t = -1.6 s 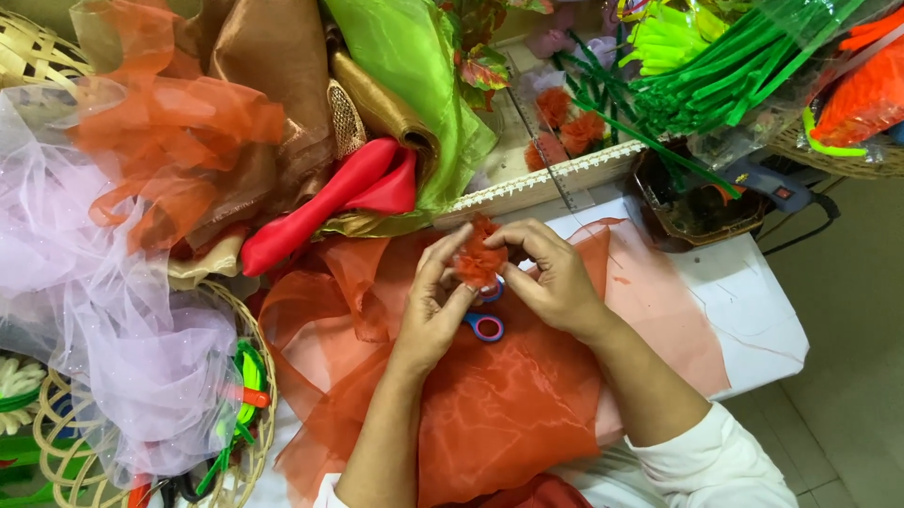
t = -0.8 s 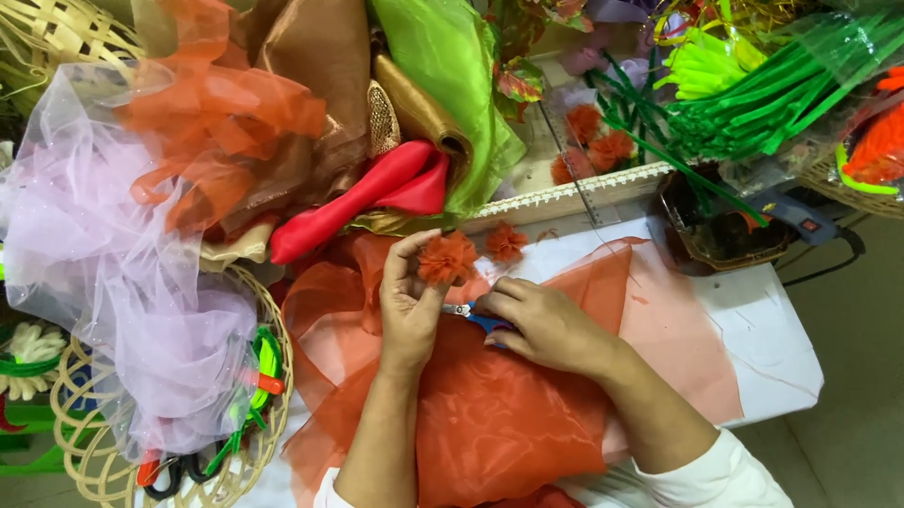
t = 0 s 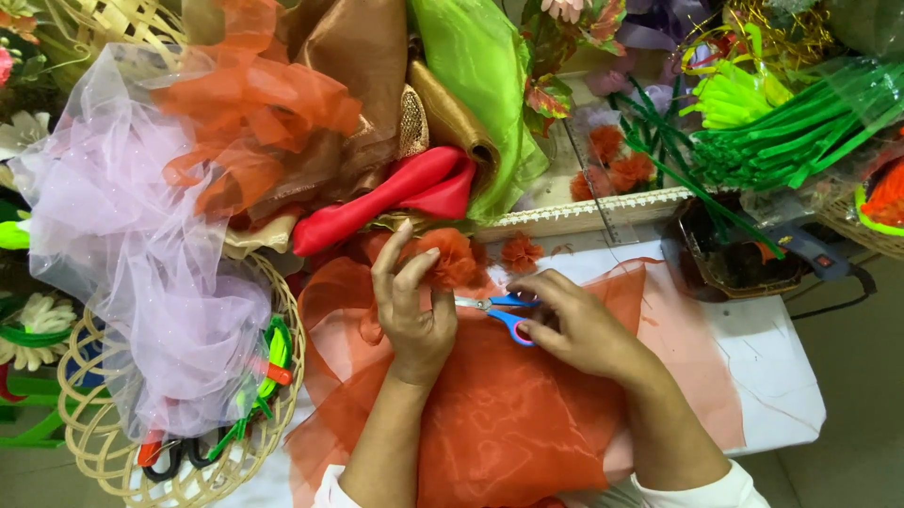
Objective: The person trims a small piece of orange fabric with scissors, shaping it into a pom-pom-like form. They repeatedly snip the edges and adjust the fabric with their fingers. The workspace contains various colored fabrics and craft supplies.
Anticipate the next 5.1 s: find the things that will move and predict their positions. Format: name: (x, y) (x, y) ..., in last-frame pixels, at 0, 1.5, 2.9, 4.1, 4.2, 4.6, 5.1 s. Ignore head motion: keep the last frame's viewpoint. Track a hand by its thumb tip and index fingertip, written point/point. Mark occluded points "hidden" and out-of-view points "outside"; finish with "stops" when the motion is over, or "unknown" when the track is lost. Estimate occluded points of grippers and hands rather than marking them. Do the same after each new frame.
orange fabric pom-pom: (448, 258) (496, 259) (475, 262) stops
small blue-handled scissors: (500, 310) (524, 299) stops
left hand: (440, 263)/(437, 251) (494, 270)/(473, 241) (466, 266)/(461, 236) (476, 276)/(456, 233) (477, 276)/(456, 230) (477, 278)/(456, 228) (486, 279)/(462, 226)
right hand: (524, 326)/(508, 283) (513, 318)/(512, 261) (519, 331)/(515, 281) (519, 330)/(514, 284) stops

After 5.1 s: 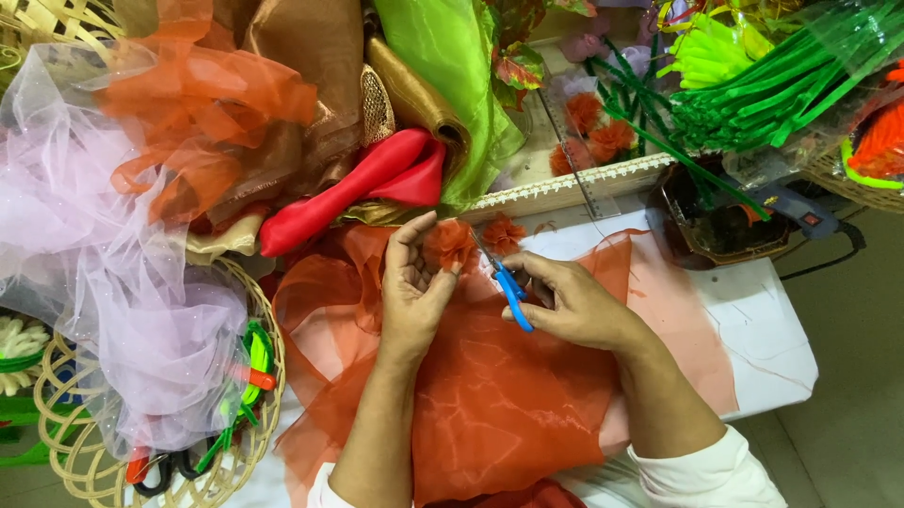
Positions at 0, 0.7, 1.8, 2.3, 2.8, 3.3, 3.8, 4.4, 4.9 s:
orange fabric pom-pom: (451, 246) (450, 247) (450, 258) (454, 263) (462, 279) (469, 288) (467, 284) (445, 249) (434, 280)
small blue-handled scissors: (504, 279) (507, 283) (506, 280) (507, 282) (515, 288) (517, 289) (523, 282) (482, 313) (493, 303)
left hand: (463, 265)/(434, 213) (457, 268)/(428, 215) (445, 270)/(434, 215) (445, 275)/(440, 216) (448, 281)/(460, 228) (451, 288)/(479, 250) (453, 284)/(475, 243) (435, 269)/(422, 212) (430, 311)/(403, 252)
right hand: (501, 315)/(491, 273) (503, 318)/(493, 275) (513, 306)/(494, 270) (509, 317)/(497, 274) (516, 325)/(500, 277) (524, 323)/(505, 280) (525, 323)/(510, 275) (502, 326)/(476, 293) (508, 321)/(496, 281)

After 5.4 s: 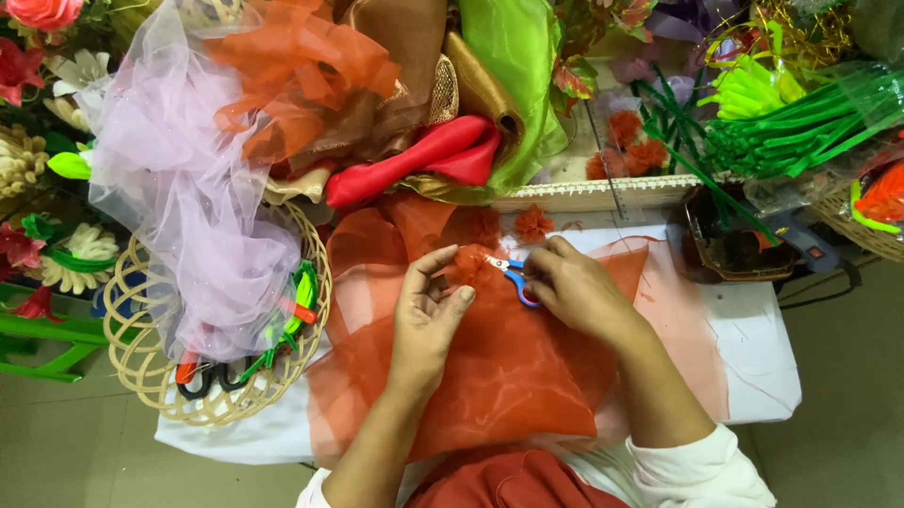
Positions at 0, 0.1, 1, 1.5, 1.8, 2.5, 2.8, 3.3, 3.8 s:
orange fabric pom-pom: (475, 268) (479, 271) (502, 297) (498, 311) (481, 298) (476, 293) (439, 292) (460, 294) (472, 290)
orange fabric pom-pom: (533, 224) (533, 224) (533, 224) (533, 224) (533, 224) (533, 224) (533, 224) (531, 225) (532, 272)
left hand: (470, 289)/(451, 247) (479, 293)/(455, 251) (499, 304)/(494, 294) (484, 299)/(488, 304) (467, 293)/(472, 292) (457, 300)/(463, 279) (430, 301)/(428, 276) (456, 309)/(447, 277) (468, 315)/(453, 271)
right hand: (529, 294)/(532, 276) (518, 281)/(515, 268) (515, 307)/(514, 288) (515, 317)/(503, 313) (545, 300)/(535, 283) (536, 301)/(537, 273) (565, 249)/(568, 232) (542, 235)/(536, 210) (539, 283)/(542, 249)

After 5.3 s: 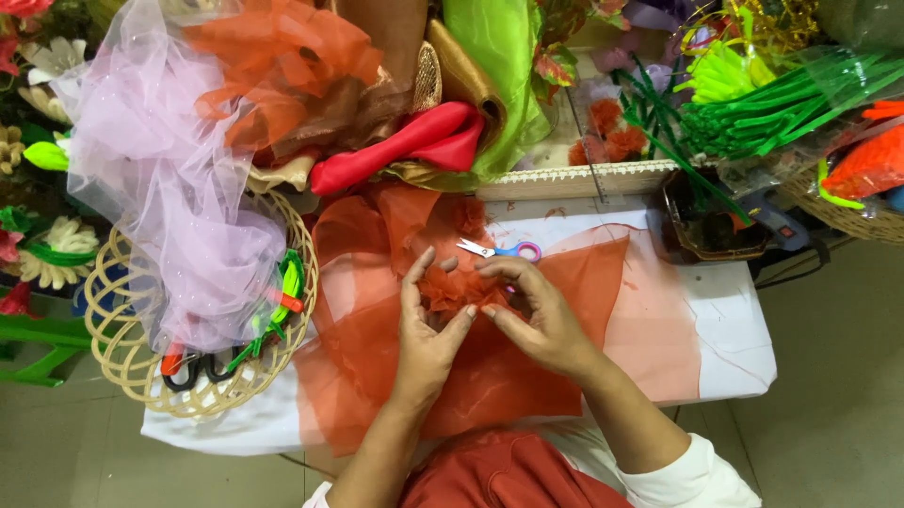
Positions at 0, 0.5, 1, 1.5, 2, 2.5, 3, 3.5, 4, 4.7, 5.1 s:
orange fabric pom-pom: (444, 289) (446, 280) (466, 245) (454, 244) (461, 240) (465, 238) (471, 241) stops
orange fabric pom-pom: (484, 291) (523, 271) (526, 232) (517, 230) (503, 232) stops
bag of orange pipe cleaners: (863, 165) (863, 165) (863, 165) (863, 165) (863, 165) (863, 165) (863, 165) (877, 141) (880, 94) (870, 127) (870, 127)
left hand: (478, 310)/(429, 250) (454, 303)/(430, 252) (469, 272)/(440, 219) (461, 269)/(434, 222) (454, 268)/(434, 225) (452, 266)/(440, 227) (458, 269)/(445, 231) stops
right hand: (484, 307)/(480, 270) (523, 283)/(528, 250) (529, 248)/(532, 215) (527, 249)/(522, 218) (518, 268)/(519, 228) (547, 290)/(539, 266) outside (853, 186)/outside (856, 120)/outside outside outside

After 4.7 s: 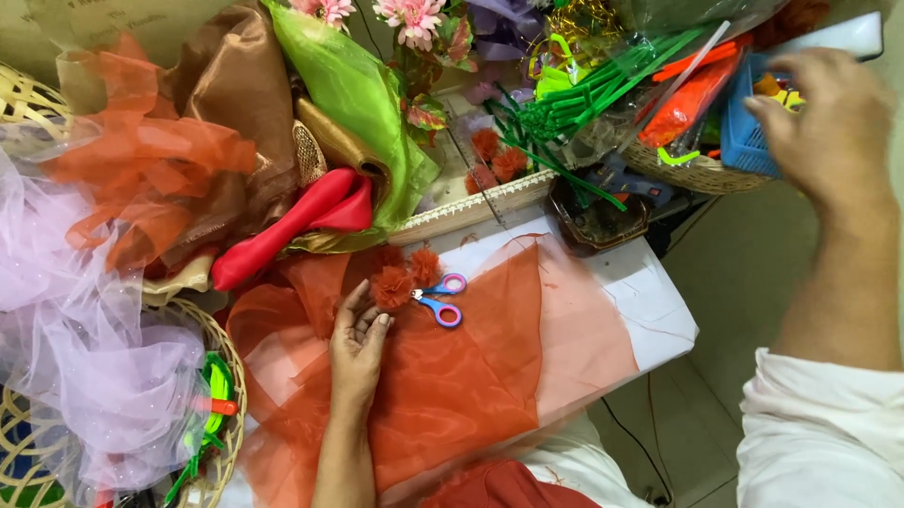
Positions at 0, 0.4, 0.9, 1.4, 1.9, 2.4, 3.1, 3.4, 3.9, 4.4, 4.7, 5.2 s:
orange fabric pom-pom: (391, 286) (391, 287) (393, 286) (388, 289) (383, 293) (384, 289) (389, 305) (393, 308) (357, 301) (363, 303) (367, 302) (376, 295)
small blue-handled scissors: (436, 299) (436, 299) (436, 299) (436, 299) (436, 299) (436, 299) (436, 299) (436, 299) (421, 298) (428, 297) (454, 292) (456, 285)
blue plastic basket: (763, 120) (796, 106) (784, 114) (745, 123) (670, 140) stops
left hand: (384, 318)/(365, 284) (384, 318)/(365, 285) (387, 318)/(365, 286) (383, 316)/(360, 284) (383, 313)/(364, 282) (379, 309)/(368, 286) (397, 321)/(359, 283) (397, 321)/(381, 292) (354, 321)/(346, 285) (364, 319)/(347, 287) (371, 319)/(347, 290) (383, 315)/(348, 285)
right hand: (749, 103)/(771, 67) (769, 172)/(805, 137) (765, 170)/(801, 129) (755, 165)/(781, 106) (412, 306)/(393, 289) (398, 300)/(391, 270) (410, 297)/(400, 265) (415, 288)/(400, 267) (442, 321)/(434, 293) (452, 312)/(436, 286) (483, 310)/(468, 281) (469, 308)/(449, 271)

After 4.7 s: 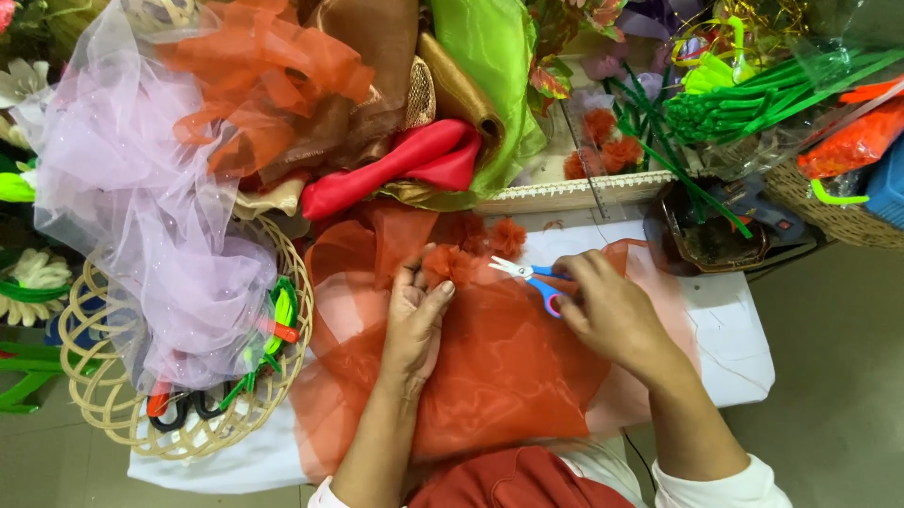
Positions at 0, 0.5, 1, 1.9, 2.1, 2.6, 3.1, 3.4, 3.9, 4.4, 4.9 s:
orange fabric pom-pom: (448, 267) (464, 263) (485, 272) (468, 284) (468, 286) (468, 287) (466, 287) (462, 281) (426, 271) (426, 275) (452, 259)
small blue-handled scissors: (535, 278) (546, 271) (515, 289) (518, 323) (516, 323) (515, 319) (515, 319) (523, 317) (522, 296) (501, 293) (504, 295)
left hand: (450, 285)/(429, 249) (467, 285)/(437, 246) (486, 298)/(465, 244) (475, 297)/(453, 272) (477, 299)/(453, 273) (476, 300)/(453, 271) (476, 301)/(452, 274) (472, 296)/(451, 273) (426, 292)/(427, 267) (420, 290)/(423, 288) (441, 275)/(449, 251)
right hand: (564, 305)/(555, 271) (558, 301)/(541, 256) (510, 323)/(500, 276) (515, 361)/(500, 308) (514, 362)/(499, 309) (513, 358)/(502, 313) (514, 356)/(502, 311) (514, 349)/(505, 305) (533, 319)/(524, 283) (515, 310)/(515, 302) (510, 249)/(501, 221)

